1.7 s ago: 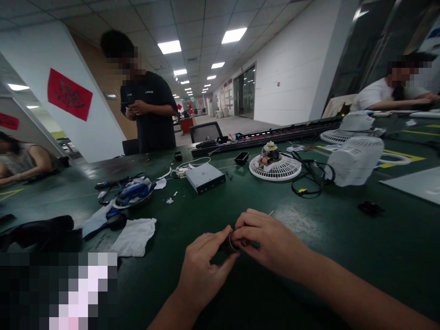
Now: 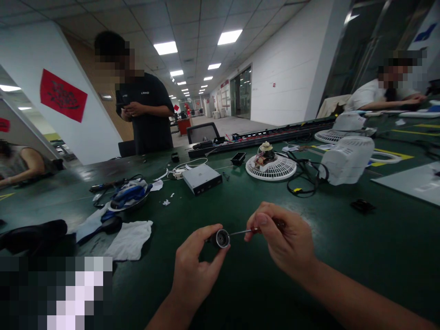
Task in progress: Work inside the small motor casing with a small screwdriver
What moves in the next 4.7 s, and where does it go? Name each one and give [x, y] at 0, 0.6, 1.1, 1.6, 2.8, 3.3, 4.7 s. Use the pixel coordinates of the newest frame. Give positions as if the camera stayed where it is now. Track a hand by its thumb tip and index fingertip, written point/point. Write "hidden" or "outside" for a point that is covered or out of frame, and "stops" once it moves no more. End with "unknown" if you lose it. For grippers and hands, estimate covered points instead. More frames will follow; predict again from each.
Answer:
small black cylindrical motor casing: [220, 238] [226, 243] [223, 241] [230, 248] [223, 243] [216, 240] [221, 238]
small screwdriver with amber handle: [257, 229] [259, 241] [257, 235] [257, 227] [248, 227] hidden [258, 234]
small round motor end cap: [223, 238] [229, 243] [225, 241] [233, 246] hidden [226, 239] [226, 235]
left hand: [222, 244]/[221, 228] [228, 250]/[228, 231] [224, 247]/[227, 228] [232, 252]/[235, 235] [225, 247]/[229, 233] [211, 244]/[219, 231] [225, 244]/[221, 216]
right hand: [255, 213]/[251, 232] [253, 233]/[252, 249] [254, 221]/[253, 241] [252, 205]/[254, 229] [250, 216]/[245, 232] [232, 237]/[226, 236] [228, 239]/[228, 238]

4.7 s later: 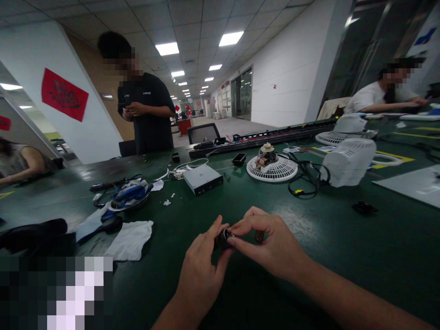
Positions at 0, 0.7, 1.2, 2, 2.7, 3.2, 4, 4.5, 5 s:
small screwdriver with amber handle: [260, 235] [259, 236] [258, 238] [259, 238] [269, 218] [268, 224] [255, 220] [251, 228] [251, 225]
left hand: [226, 244]/[223, 217] [226, 244]/[221, 218] [231, 248]/[219, 218] [231, 249]/[218, 217] [225, 246]/[213, 216] [221, 241]/[213, 215] [229, 249]/[221, 217] [229, 250]/[226, 222] [225, 245]/[222, 220]
right hand: [230, 239]/[230, 238] [232, 245]/[233, 244] [227, 241]/[224, 232] [229, 242]/[226, 244] [252, 226]/[247, 206] [282, 191]/[273, 216] [259, 207]/[254, 212] [255, 214]/[251, 221] [254, 219]/[250, 224]

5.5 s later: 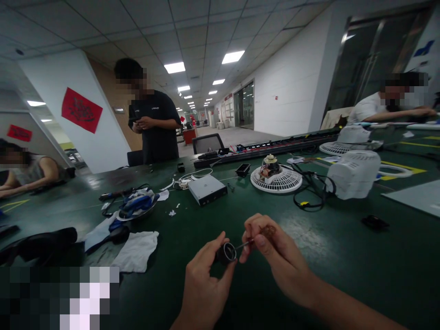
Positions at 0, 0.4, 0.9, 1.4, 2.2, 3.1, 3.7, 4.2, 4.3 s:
small black cylindrical motor casing: [226, 252] [229, 251] [232, 253] [230, 251] [223, 252] [216, 240] [233, 252] stops
small screwdriver with amber handle: [254, 240] [254, 238] [256, 239] [257, 238] [265, 239] [266, 244] [267, 247] stops
small round motor end cap: [230, 252] [232, 250] [235, 252] [233, 251] hidden [237, 244] [240, 242] [245, 239] [247, 240]
left hand: [231, 257]/[229, 235] [230, 257]/[233, 239] [231, 259]/[235, 241] [228, 258]/[234, 240] [215, 260]/[228, 241] [216, 246]/[215, 230] [231, 258]/[234, 242] [234, 260]/[232, 239] [238, 264]/[235, 241]
right hand: [256, 233]/[252, 241] [257, 237]/[252, 244] [258, 238]/[252, 246] [257, 238]/[252, 247] [255, 237]/[251, 246] [239, 250]/[232, 244] [238, 245]/[233, 241] [240, 242]/[242, 239] [241, 243]/[241, 245]

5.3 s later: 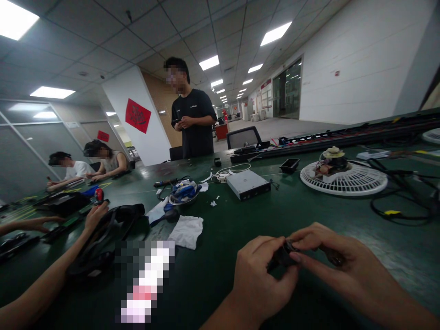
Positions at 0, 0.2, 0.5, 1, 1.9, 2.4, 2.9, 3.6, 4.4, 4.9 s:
small black cylindrical motor casing: [284, 253] [286, 253] [285, 254] [287, 255] [283, 249] [270, 239] [275, 243] [281, 248] [284, 253] [286, 253]
small screwdriver with amber handle: [332, 254] [331, 252] [333, 252] [316, 255] [333, 254] [343, 227] [344, 246] [331, 249] [324, 243] [328, 247]
small round motor end cap: [290, 247] [290, 247] [289, 248] [291, 248] [294, 248] [278, 238] [284, 242] [287, 246] [288, 252] [290, 252]
left hand: [295, 264]/[292, 242] [296, 265]/[292, 243] [297, 267]/[293, 242] [291, 263]/[292, 244] [285, 257]/[287, 240] [272, 246]/[268, 229] [276, 251]/[271, 227] [281, 256]/[284, 239] [289, 259]/[291, 242] [286, 260]/[291, 242]
right hand: [291, 254]/[293, 256] [291, 252]/[291, 255] [291, 250]/[291, 253] [290, 249]/[295, 262] [309, 262]/[283, 254] [329, 219]/[317, 218] [387, 249]/[341, 249] [346, 251]/[322, 255] [330, 240]/[315, 251] [334, 247]/[316, 256]

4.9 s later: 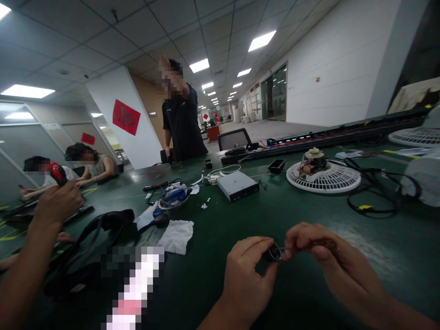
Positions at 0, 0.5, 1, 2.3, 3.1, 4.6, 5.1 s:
small black cylindrical motor casing: [272, 252] [267, 251] [264, 255] [270, 251] [277, 256] [270, 250] [270, 253]
small screwdriver with amber handle: [308, 245] [302, 242] [301, 232] [297, 247] [313, 245] [309, 248] [309, 255]
small round motor end cap: [275, 251] [303, 268] hidden [276, 250] hidden [272, 250] [272, 254]
left hand: [273, 259]/[276, 242] [266, 257]/[274, 238] [262, 262]/[271, 241] [271, 258]/[274, 238] [278, 263]/[282, 245] [268, 255]/[276, 243] [267, 255]/[277, 243]
right hand: [312, 244]/[298, 254] [305, 233]/[292, 245] [312, 207]/[302, 222] [279, 253]/[272, 249] [288, 255]/[281, 263] [309, 254]/[295, 256] [312, 258]/[295, 257]

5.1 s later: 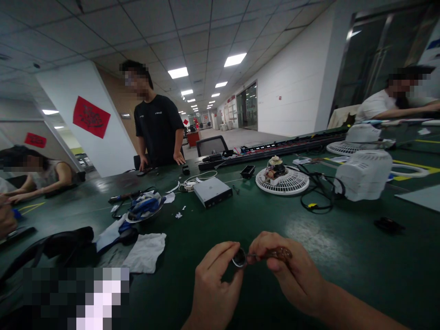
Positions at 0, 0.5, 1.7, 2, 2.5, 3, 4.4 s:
small screwdriver with amber handle: [267, 255] [267, 252] [263, 236] [264, 239] [263, 241] [268, 241] [277, 249]
left hand: [235, 260]/[244, 246] [233, 259]/[239, 242] [240, 264]/[243, 238] [239, 262]/[244, 240] [239, 262]/[244, 242] [239, 263]/[245, 243] [222, 267]/[239, 245]
right hand: [268, 258]/[257, 259] [272, 255]/[258, 257] [266, 227]/[257, 239] [268, 229]/[258, 242] [267, 229]/[256, 241] [275, 230]/[262, 246] [248, 268]/[239, 254]

